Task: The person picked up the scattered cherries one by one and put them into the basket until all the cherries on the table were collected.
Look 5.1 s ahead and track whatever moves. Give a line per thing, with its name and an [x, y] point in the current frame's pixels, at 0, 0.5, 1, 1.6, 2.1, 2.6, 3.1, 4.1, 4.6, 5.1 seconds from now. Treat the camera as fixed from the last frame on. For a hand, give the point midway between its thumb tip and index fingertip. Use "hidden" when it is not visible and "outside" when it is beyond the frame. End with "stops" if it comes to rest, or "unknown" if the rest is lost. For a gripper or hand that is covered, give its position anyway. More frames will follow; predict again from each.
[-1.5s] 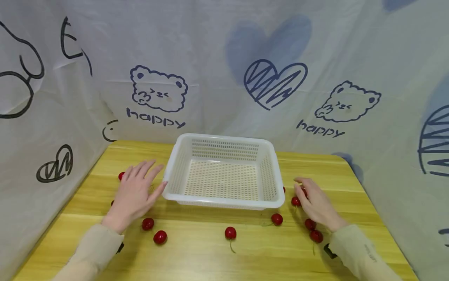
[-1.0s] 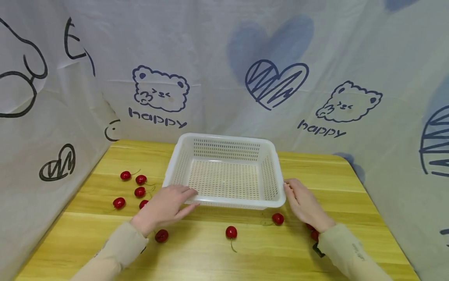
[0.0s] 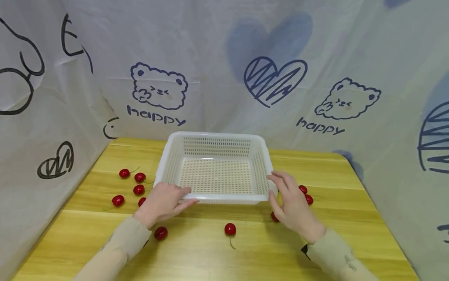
red cherry: [230, 229] [230, 229] [228, 228] hidden hidden [228, 222] [241, 181] [255, 170] [255, 175] [251, 196]
right hand: [264, 183] [227, 226] [217, 232] [220, 234] [223, 234] [219, 221] [230, 181] [245, 168] [246, 172] [246, 173]

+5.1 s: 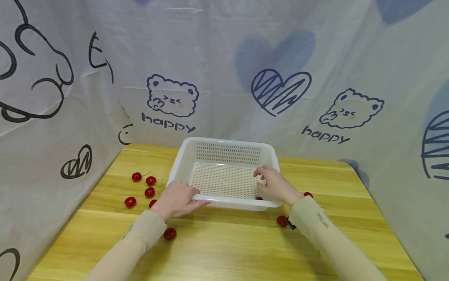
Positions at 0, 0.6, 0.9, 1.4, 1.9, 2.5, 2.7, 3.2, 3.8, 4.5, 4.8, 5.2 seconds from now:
red cherry: [316, 227] [316, 227] [316, 227] [316, 227] [316, 227] [316, 227] [316, 227] [314, 230] [309, 226] [306, 213] [303, 205] [300, 191]
right hand: [253, 178] [256, 178] [264, 177] [273, 181] [285, 183] [310, 201] [308, 212] [303, 226] [298, 223] [294, 213] [291, 205] [287, 192]

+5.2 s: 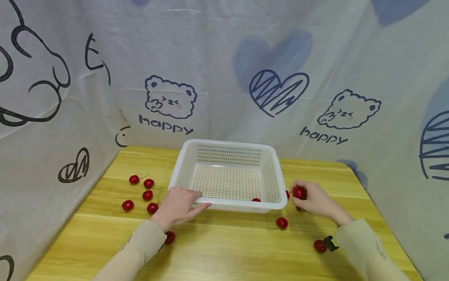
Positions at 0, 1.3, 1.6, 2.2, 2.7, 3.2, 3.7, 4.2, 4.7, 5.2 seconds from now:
red cherry: [299, 192] [272, 163] [264, 165] [260, 174] [258, 174] [256, 169] [253, 167] [240, 185] stops
right hand: [286, 193] [258, 163] [251, 166] [251, 175] [251, 175] [249, 172] [248, 172] [246, 173] [245, 169] [252, 165]

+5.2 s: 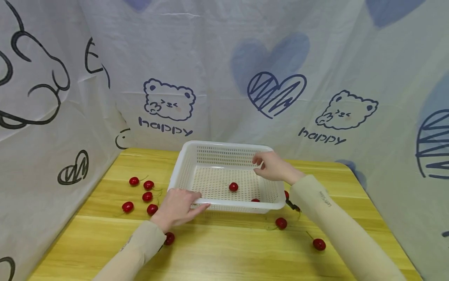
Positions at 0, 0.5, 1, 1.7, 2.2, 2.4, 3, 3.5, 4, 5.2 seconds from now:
red cherry: [319, 244] [319, 244] [319, 244] [319, 244] [317, 243] [316, 241] [311, 235] [308, 225] [307, 212] [296, 173]
right hand: [251, 166] [270, 172] [292, 193] [303, 229] [308, 240] [306, 237] [300, 230] [298, 226] [294, 213] [282, 175]

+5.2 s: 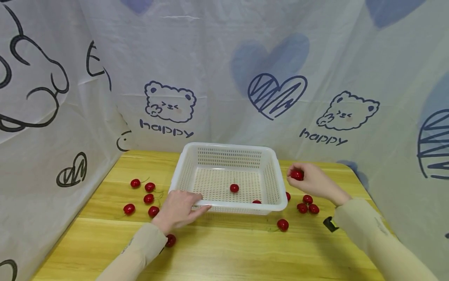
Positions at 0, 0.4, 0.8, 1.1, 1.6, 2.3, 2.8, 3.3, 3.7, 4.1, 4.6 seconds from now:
red cherry: [297, 174] [284, 164] [269, 154] [259, 150] [252, 152] [247, 161] [245, 165] [244, 171] [242, 189] stops
right hand: [284, 177] [272, 167] [259, 158] [252, 153] [244, 156] [241, 165] [240, 170] [240, 176] [240, 177] [240, 175] [252, 172]

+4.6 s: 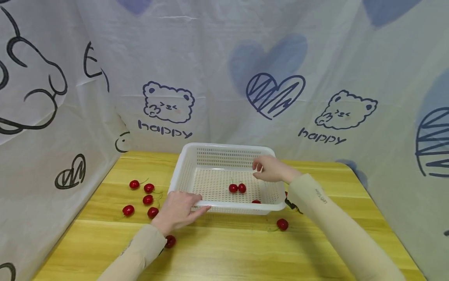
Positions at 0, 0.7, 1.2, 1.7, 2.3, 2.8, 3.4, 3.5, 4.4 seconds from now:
right hand: [251, 171] [276, 178] [274, 182] [288, 178] [305, 194] [304, 204] [301, 213] [302, 213] [305, 215]

